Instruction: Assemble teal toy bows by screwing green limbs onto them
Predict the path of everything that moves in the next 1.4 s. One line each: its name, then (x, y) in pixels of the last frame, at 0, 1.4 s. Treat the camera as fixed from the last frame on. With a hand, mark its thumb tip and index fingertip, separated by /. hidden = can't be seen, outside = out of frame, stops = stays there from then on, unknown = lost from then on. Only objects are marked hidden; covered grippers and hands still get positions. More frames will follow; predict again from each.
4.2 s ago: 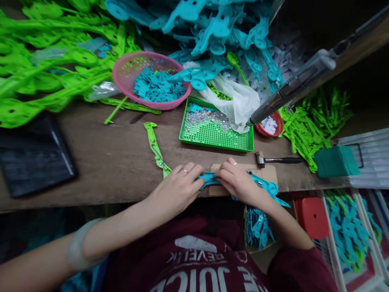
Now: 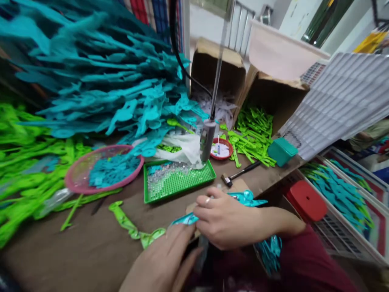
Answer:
translucent plastic limb cover: (202, 247) (118, 243)
teal toy bow body: (210, 211) (201, 216)
left hand: (194, 245)/(196, 229) (132, 246)/(131, 254)
right hand: (203, 227)/(210, 226) (161, 275)/(154, 253)

